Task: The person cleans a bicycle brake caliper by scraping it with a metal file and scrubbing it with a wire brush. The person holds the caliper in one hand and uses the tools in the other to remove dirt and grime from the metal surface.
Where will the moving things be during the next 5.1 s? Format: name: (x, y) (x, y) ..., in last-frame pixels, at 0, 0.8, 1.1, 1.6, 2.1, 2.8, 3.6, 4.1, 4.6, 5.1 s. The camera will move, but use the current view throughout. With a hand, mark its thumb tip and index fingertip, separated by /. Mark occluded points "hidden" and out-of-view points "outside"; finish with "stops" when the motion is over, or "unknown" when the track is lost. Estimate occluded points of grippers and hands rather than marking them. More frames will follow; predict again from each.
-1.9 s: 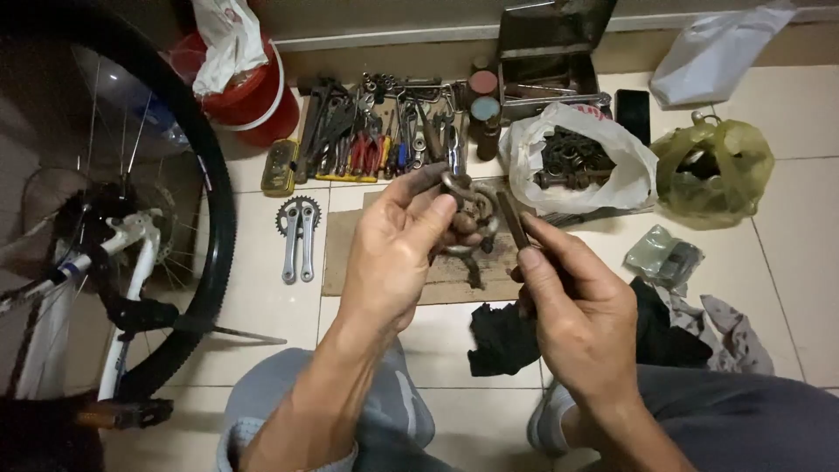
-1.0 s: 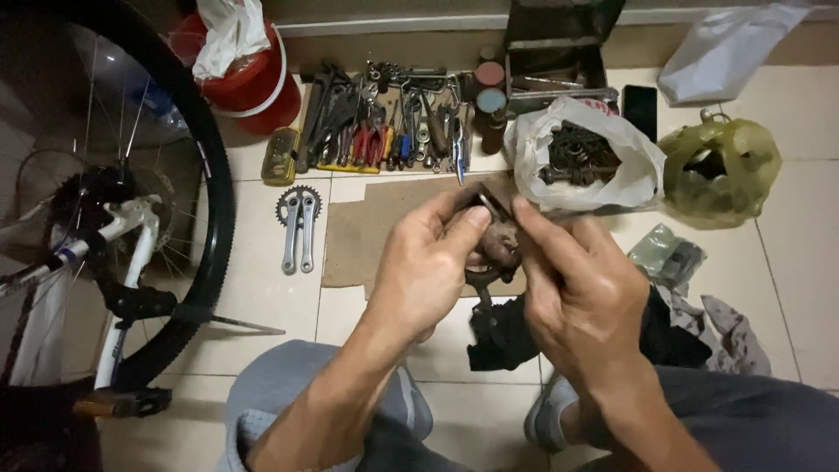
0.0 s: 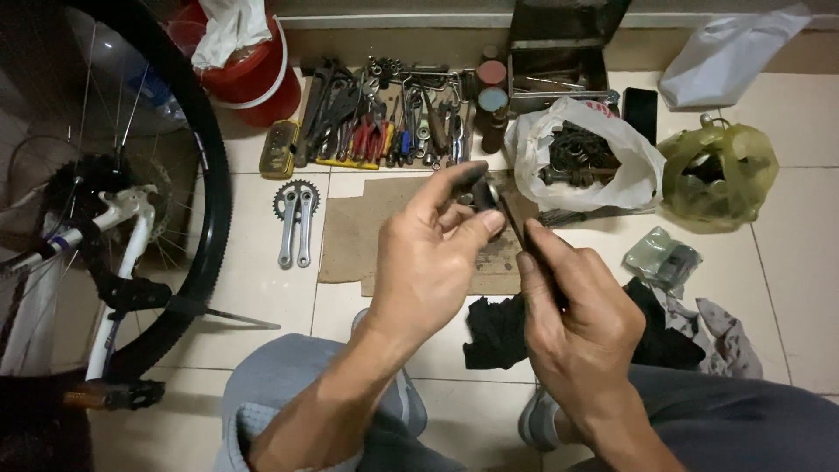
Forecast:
silver bicycle brake caliper: (482, 203) (500, 213) (494, 208) (493, 227) (501, 234) (506, 232) (490, 231) (493, 233) (491, 228) (488, 226)
flat metal file: (522, 241) (528, 219) (553, 218) (565, 219) (527, 222) (524, 214) (519, 213) (518, 220) (554, 192) (556, 248)
left hand: (496, 219)/(489, 167) (512, 234)/(513, 179) (497, 228)/(491, 173) (467, 187)/(484, 173) (479, 188)/(498, 204) (489, 197)/(509, 199) (465, 191)/(485, 199) (468, 192)/(492, 195) (464, 187)/(479, 187) (461, 181)/(475, 183)
right hand: (526, 260)/(535, 227) (531, 231)/(533, 213) (557, 237)/(558, 203) (574, 248)/(574, 204) (542, 249)/(546, 214) (534, 236)/(538, 200) (537, 239)/(532, 203) (537, 246)/(530, 208) (565, 219)/(564, 177) (510, 272)/(527, 224)

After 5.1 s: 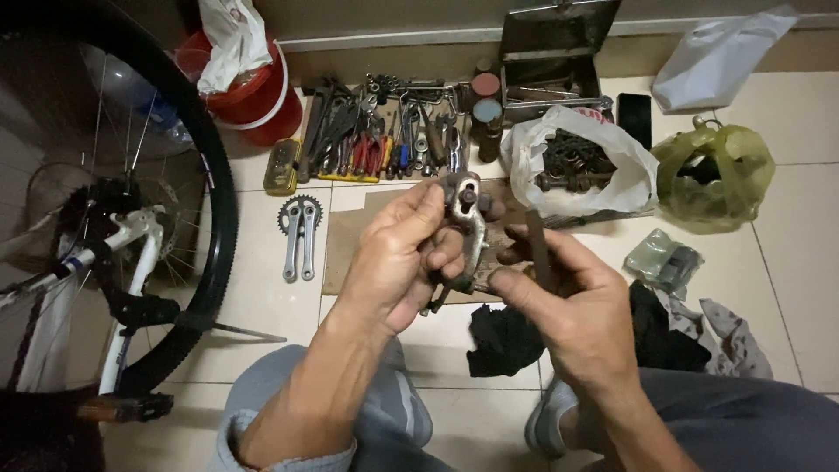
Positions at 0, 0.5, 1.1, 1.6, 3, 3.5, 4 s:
silver bicycle brake caliper: (472, 233) (479, 262) (502, 261) (498, 274) (487, 217) (512, 221) (474, 225)
flat metal file: (539, 252) (565, 249) (595, 231) (578, 235) (568, 240) (584, 251) (574, 243)
left hand: (444, 191)/(458, 193) (449, 190)/(467, 203) (472, 224)/(476, 197) (511, 290)/(527, 229) (519, 268)/(462, 203) (549, 283)/(504, 208) (528, 262)/(455, 177)
right hand: (495, 277)/(511, 230) (512, 268)/(515, 237) (538, 251)/(542, 214) (524, 248)/(526, 214) (533, 247)/(516, 236) (551, 264)/(535, 236) (532, 261)/(521, 238)

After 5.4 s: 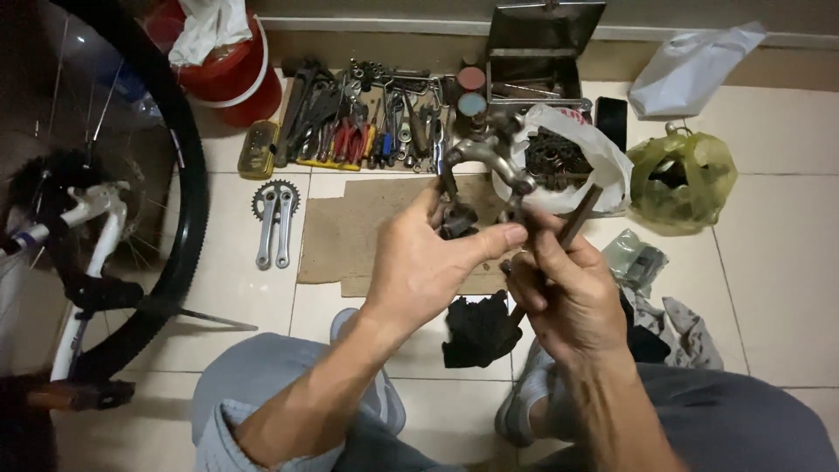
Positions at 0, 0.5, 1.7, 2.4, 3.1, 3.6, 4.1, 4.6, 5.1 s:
silver bicycle brake caliper: (488, 164) (502, 168) (494, 217) (472, 209) (425, 148) (423, 149) (417, 136) (409, 130) (421, 143)
flat metal file: (566, 236) (569, 233) (564, 251) (558, 261) (491, 237) (475, 237) (479, 213) (489, 245) (476, 224)
left hand: (520, 231)/(488, 207) (528, 242)/(486, 197) (478, 270)/(537, 189) (417, 190)/(465, 251) (350, 117)/(442, 117) (359, 117)/(433, 137) (355, 106)/(430, 123) (335, 102)/(423, 110) (360, 115)/(421, 136)
right hand: (542, 238)/(533, 219) (550, 235)/(535, 226) (536, 255)/(529, 265) (524, 254)/(532, 262) (493, 267)/(502, 225) (479, 267)/(486, 233) (482, 241)/(490, 197) (493, 264)/(500, 226) (480, 244)/(488, 205)

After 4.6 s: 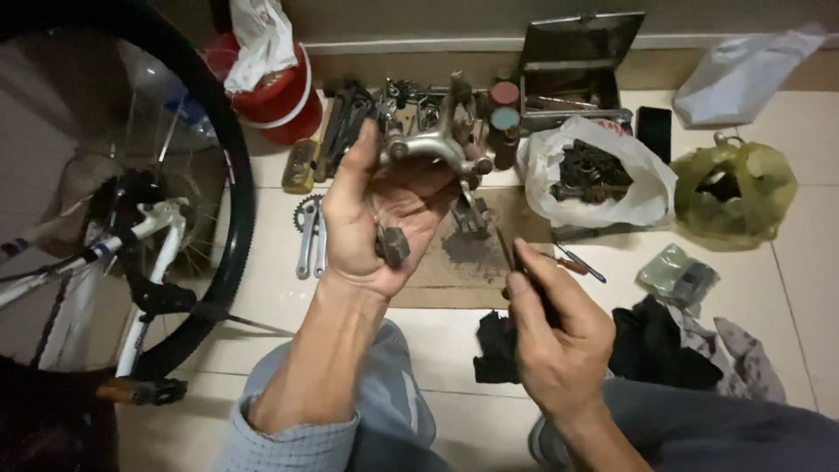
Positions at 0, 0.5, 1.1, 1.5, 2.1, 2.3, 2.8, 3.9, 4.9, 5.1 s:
silver bicycle brake caliper: (433, 155) (444, 167) (451, 173) (423, 162) (430, 163) (446, 166) (455, 169) (431, 165) (462, 182) (465, 187)
flat metal file: (513, 262) (499, 242) (506, 235) (534, 261) (496, 248) (500, 236) (504, 237) (496, 229) (543, 238) (552, 234)
left hand: (364, 131)/(446, 135) (386, 142)/(444, 160) (393, 148)/(473, 164) (364, 140)/(439, 150) (372, 142)/(434, 149) (388, 143)/(455, 151) (396, 149)/(460, 167) (380, 140)/(405, 147) (416, 147)/(478, 177) (422, 152)/(465, 205)
right hand: (516, 281)/(524, 244) (503, 262)/(511, 224) (509, 260)/(520, 219) (536, 284)/(548, 243) (503, 268)/(508, 235) (503, 260)/(511, 223) (504, 254)/(514, 219) (501, 256)/(508, 222) (491, 246)/(508, 211) (501, 239)/(514, 214)

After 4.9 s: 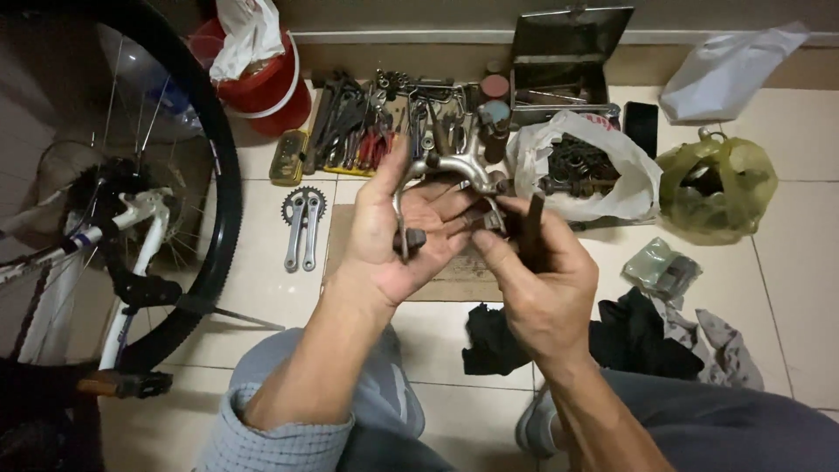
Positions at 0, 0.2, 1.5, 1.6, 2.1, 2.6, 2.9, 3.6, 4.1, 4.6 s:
silver bicycle brake caliper: (452, 173) (456, 178) (499, 245) (500, 246) (482, 208) (476, 193) (479, 192) (469, 177) (460, 197) (482, 215)
flat metal file: (532, 229) (542, 225) (548, 266) (550, 266) (514, 252) (513, 231) (516, 229) (513, 207) (526, 207) (543, 221)
left hand: (406, 137)/(469, 168) (412, 142)/(455, 196) (499, 243)/(499, 235) (499, 243)/(496, 235) (479, 206)/(477, 193) (486, 211)/(481, 198) (491, 219)/(481, 203) (494, 207)/(484, 195) (455, 174)/(450, 171) (489, 186)/(479, 187)
right hand: (481, 237)/(498, 202) (491, 231)/(504, 205) (496, 263)/(512, 244) (493, 267)/(510, 241) (525, 268)/(522, 226) (521, 252)/(524, 208) (525, 249)/(528, 208) (518, 230)/(524, 189) (530, 224)/(528, 188) (500, 229)/(513, 194)

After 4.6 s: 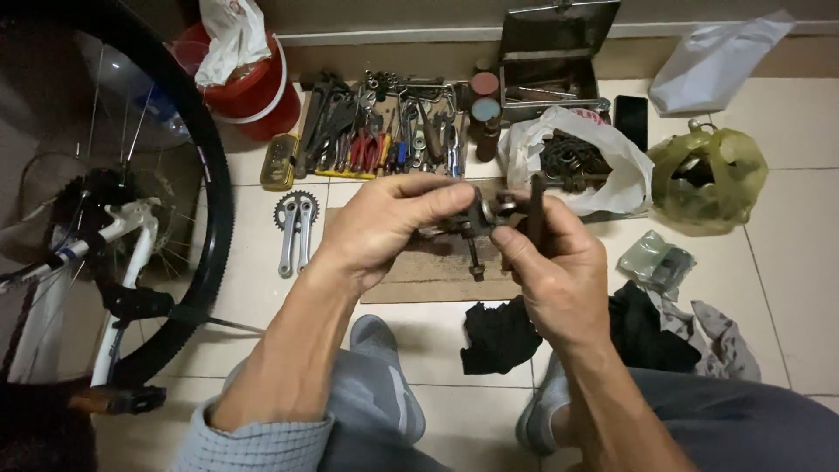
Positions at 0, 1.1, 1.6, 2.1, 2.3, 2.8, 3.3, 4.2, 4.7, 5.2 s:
silver bicycle brake caliper: (475, 216) (494, 219) (476, 198) (474, 203) (478, 209) (479, 218) (475, 221) (473, 224) (469, 217) (471, 217)
flat metal file: (536, 220) (558, 228) (516, 244) (515, 237) (514, 220) (515, 234) (500, 209) (503, 210) (501, 221) (515, 219)
left hand: (480, 187)/(470, 188) (510, 238)/(502, 185) (488, 225)/(470, 164) (488, 225)/(475, 171) (491, 234)/(477, 177) (490, 242)/(479, 190) (492, 242)/(489, 194) (493, 244)/(489, 196) (479, 236)/(470, 184) (486, 233)/(469, 181)
right hand: (494, 229)/(505, 194) (547, 233)/(555, 192) (523, 272)/(518, 228) (522, 265)/(524, 223) (520, 251)/(523, 213) (525, 264)/(525, 225) (517, 238)/(516, 197) (517, 233)/(515, 198) (511, 247)/(509, 209) (525, 242)/(524, 204)

